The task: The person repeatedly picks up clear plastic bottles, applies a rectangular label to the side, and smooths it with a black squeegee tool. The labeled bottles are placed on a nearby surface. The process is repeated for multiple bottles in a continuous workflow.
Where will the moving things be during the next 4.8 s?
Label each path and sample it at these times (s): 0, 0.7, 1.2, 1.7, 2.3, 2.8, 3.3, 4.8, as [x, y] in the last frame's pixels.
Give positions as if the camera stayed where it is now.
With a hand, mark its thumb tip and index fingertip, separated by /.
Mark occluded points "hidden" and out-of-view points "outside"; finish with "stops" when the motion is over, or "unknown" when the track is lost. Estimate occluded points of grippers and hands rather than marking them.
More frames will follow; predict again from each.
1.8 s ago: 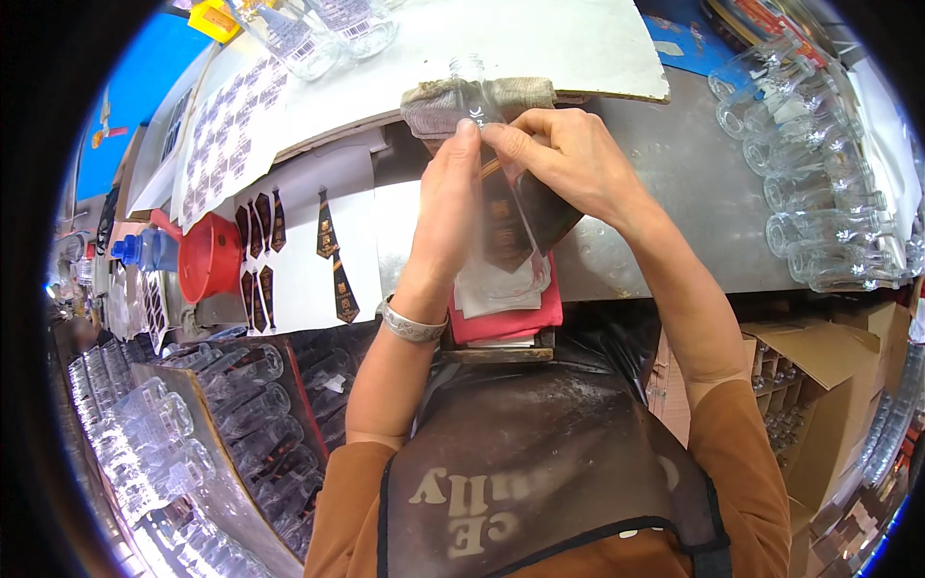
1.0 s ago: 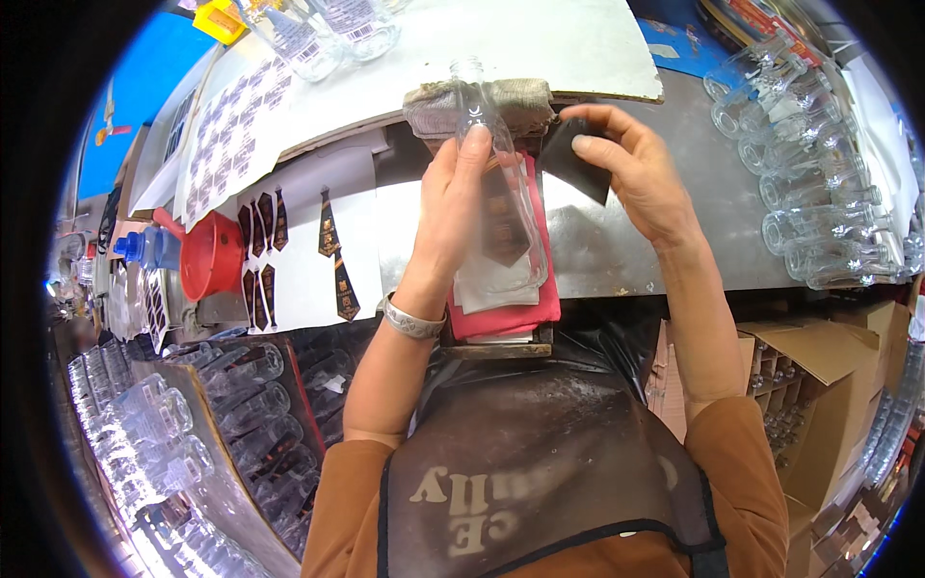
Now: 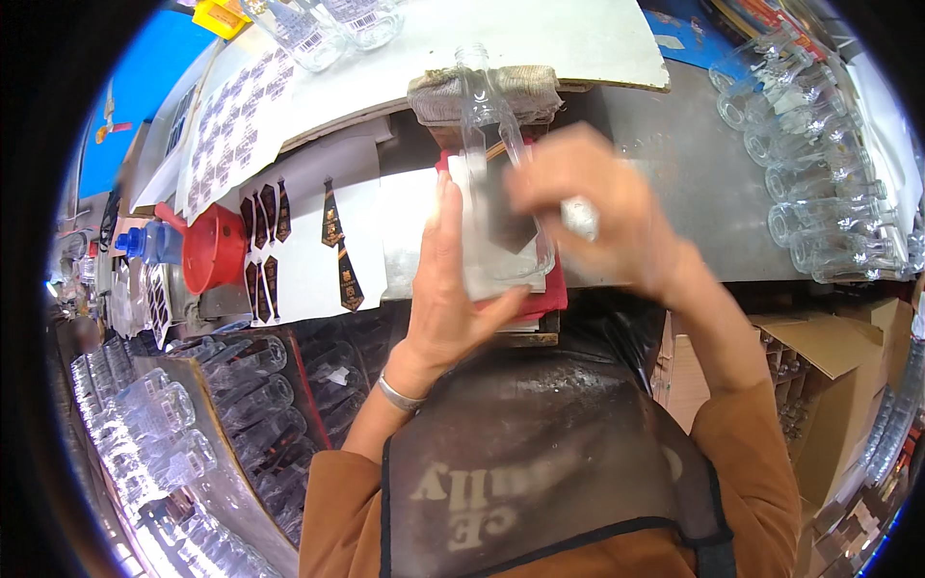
black squeegee: [512, 205] hidden hidden hidden hidden [571, 264] [578, 257] hidden
clear barcode label: hidden hidden [261, 143] [316, 152] [489, 188] [497, 190] [499, 195] [505, 202]
left hand: [512, 282]/[450, 178] [505, 266]/[443, 181] [293, 169]/[259, 146] [331, 182]/[323, 150] [495, 220]/[503, 171] [482, 208]/[480, 153] [489, 214]/[484, 158] [231, 237]/[172, 222]
right hand: [546, 213]/[522, 194] [558, 259]/[562, 217] [551, 286]/[560, 208] [529, 279]/[540, 201] [535, 274]/[539, 193] [520, 195]/[525, 159] [539, 174]/[536, 160] [467, 177]/[463, 158]

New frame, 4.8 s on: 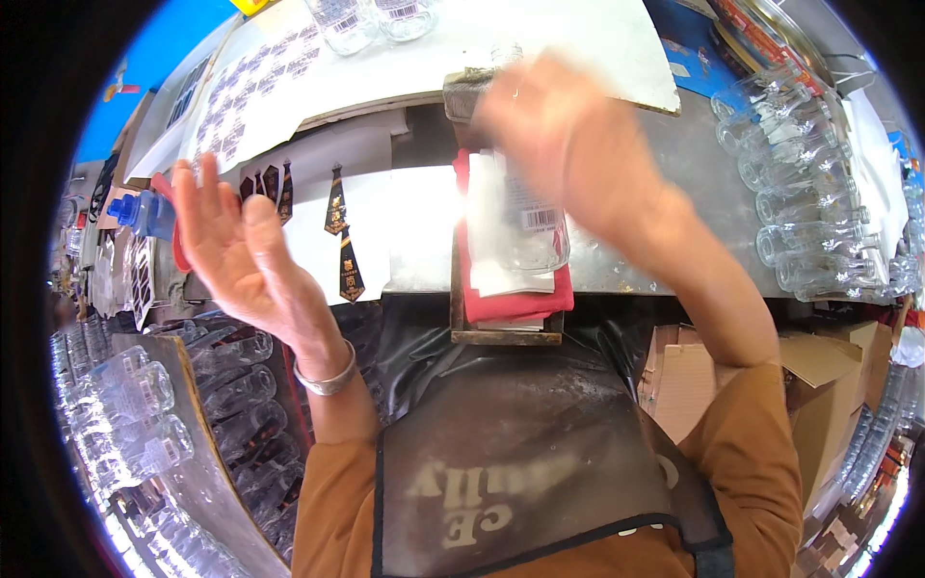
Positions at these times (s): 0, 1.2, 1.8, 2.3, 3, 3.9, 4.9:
clear glass bottle: [526, 181] [496, 200] outside outside outside hidden hidden
clear glass bottle: hidden hidden [787, 116] [765, 113] [511, 174] [521, 176] [506, 180]
black squeegee: hidden [555, 336] [764, 190] [789, 171] [568, 329] [612, 334] [569, 226]
black necktie-shaped label: [350, 272] [350, 272] [350, 272] [350, 272] [350, 272] [354, 283] [521, 188]
clear barcode label: [533, 199] [510, 216] outside outside hidden hidden hidden
left hand: [253, 197]/[189, 172] [514, 69]/[499, 31] outside outside [486, 211]/[459, 155] [352, 311]/[351, 298] [508, 214]/[499, 148]
right hand: [499, 172]/[498, 153] [577, 339]/[561, 306] [779, 130]/[784, 119] [789, 96]/[800, 84] [525, 249]/[538, 201] [581, 243]/[575, 218] [534, 125]/[524, 136]

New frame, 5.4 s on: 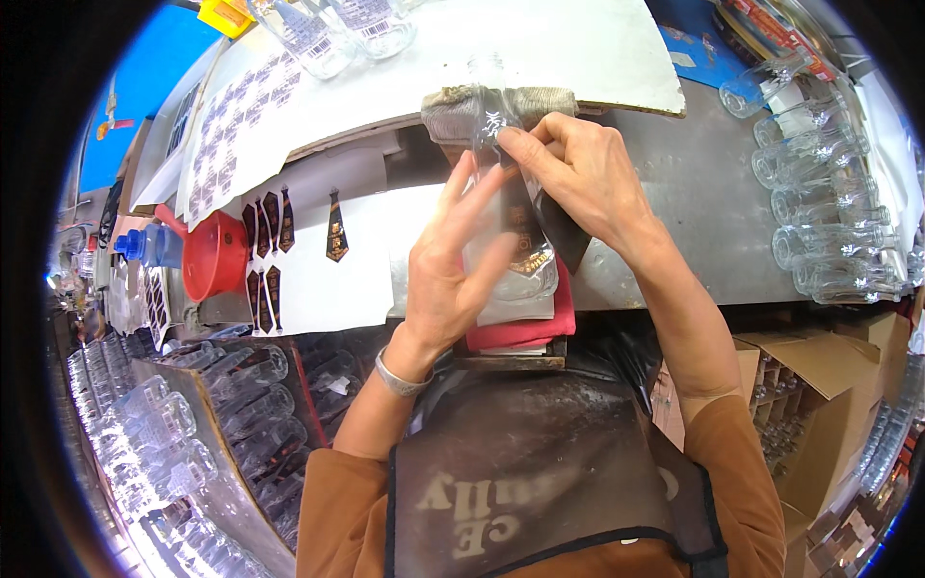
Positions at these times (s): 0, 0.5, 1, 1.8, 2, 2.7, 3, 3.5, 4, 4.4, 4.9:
black squeegee: [564, 234] [596, 321] [583, 333] [581, 331] [593, 302] [512, 89] [520, 179] [501, 243] [553, 187] [591, 148] [577, 226]
left hand: [508, 240]/[497, 171] [491, 247]/[468, 185] [492, 246]/[470, 184] [495, 246]/[469, 187] [495, 247]/[468, 187] [503, 249]/[473, 187] [512, 269]/[462, 192] [515, 300]/[443, 206] [503, 304]/[446, 218] [480, 136]/[488, 152] [465, 120]/[508, 148]
right hand: [501, 138]/[532, 154] [549, 229]/[540, 208] [533, 247]/[537, 213] [531, 249]/[538, 214] [574, 214]/[560, 204] [513, 95]/[490, 65] [530, 173]/[501, 154] [529, 238]/[509, 221] [558, 283]/[541, 257] [600, 98]/[569, 100] [518, 127]/[521, 170]

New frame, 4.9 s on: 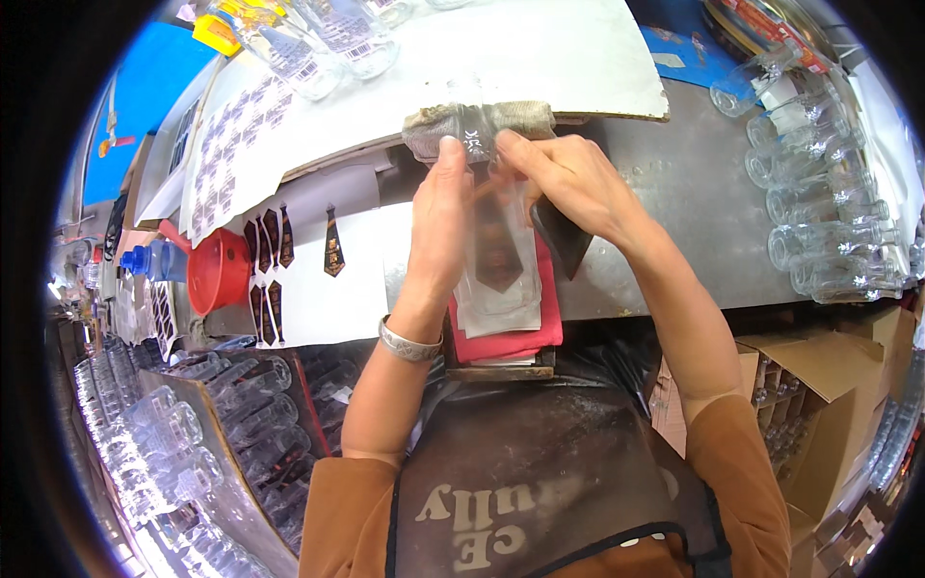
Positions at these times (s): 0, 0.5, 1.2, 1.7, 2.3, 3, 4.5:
clear glass bottle: [491, 214] [496, 215] [501, 215] [493, 209] [495, 218] [503, 199] [495, 210]
black squeegee: [562, 238] [563, 231] [542, 156] [557, 225] [571, 305] hidden [585, 312]
black necktie-shaped label: [496, 243] [499, 243] [504, 242] [502, 239] [499, 235] [503, 221] hidden
left hand: [448, 139]/[494, 162] [450, 146]/[505, 170] [465, 168]/[499, 170] [430, 236]/[420, 188] [526, 308]/[454, 216] [265, 196]/[219, 196] [498, 256]/[491, 186]
right hand: [498, 144]/[507, 184] [480, 146]/[508, 197] [549, 148]/[540, 114] [493, 256]/[459, 246] [582, 270]/[555, 280] [548, 285]/[555, 234] [543, 236]/[538, 209]

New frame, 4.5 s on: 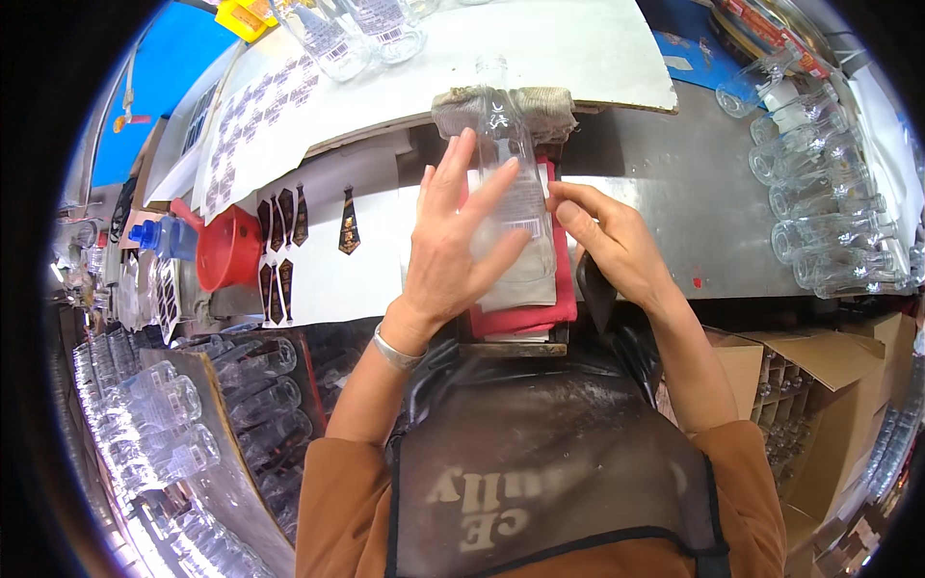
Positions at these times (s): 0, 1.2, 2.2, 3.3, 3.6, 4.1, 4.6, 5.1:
clear glass bottle: [513, 188] [513, 195] [517, 182] [515, 191] [509, 186] [458, 14] outside [439, 1]
clear glass bottle: [752, 87] [752, 87] [752, 87] [752, 87] [752, 87] [752, 87] [752, 83] [733, 100]
black squeegee: [597, 289] [595, 215] hidden [541, 110] [597, 174] [664, 273] [782, 95] [812, 131]
clear barcode label: [516, 205] [517, 206] [523, 187] [515, 208] [512, 207] [478, 39] [431, 10] [449, 3]
left hand: [515, 231]/[512, 163] [510, 229]/[507, 170] [533, 285]/[448, 192] [480, 261]/[434, 169] [492, 80]/[468, 48] outside outside [599, 151]/[562, 31]
right hand: [558, 213]/[553, 192] [608, 179]/[584, 176] [510, 229]/[492, 212] [540, 131]/[534, 101] [508, 141]/[519, 132] [673, 263]/[663, 234] [795, 42]/[803, 39] [775, 29]/[788, 26]

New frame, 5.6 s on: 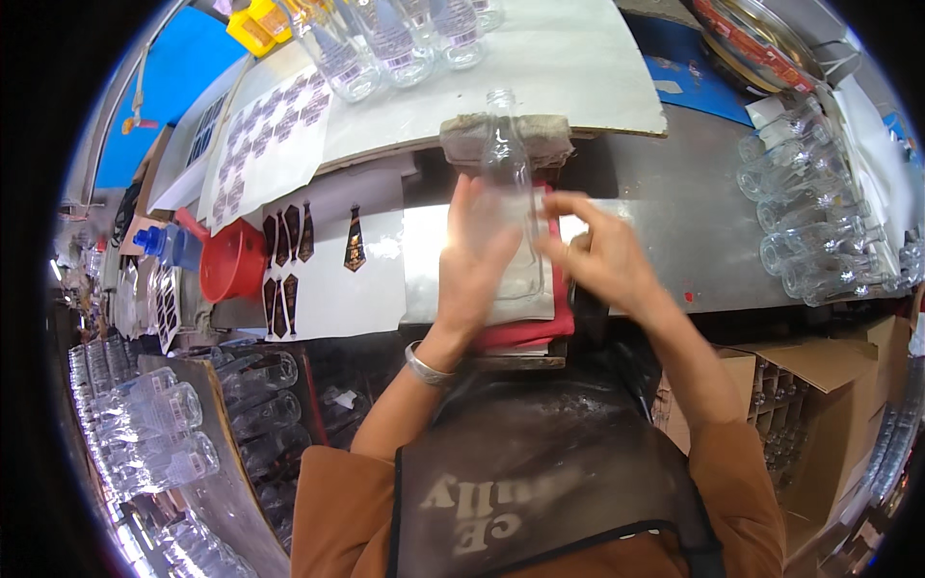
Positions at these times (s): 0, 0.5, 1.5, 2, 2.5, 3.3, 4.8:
black squeegee: [588, 311] [623, 355] [601, 332] [588, 319] [580, 325] [591, 320] [545, 198]
black necktie-shaped label: [354, 244] [354, 244] [480, 146] [521, 222] [518, 240] [518, 233] [525, 239]
left hand: [507, 228]/[473, 183] [400, 256]/[370, 222] [481, 222]/[489, 206] [513, 235]/[517, 188] [510, 235]/[511, 175] [501, 231]/[476, 177] [518, 262]/[480, 196]
right hand: [536, 236]/[547, 195] [589, 276]/[598, 234] [553, 306]/[554, 229] [542, 241]/[552, 194] [531, 254]/[544, 201] [549, 241]/[547, 210] [559, 186]/[542, 164]

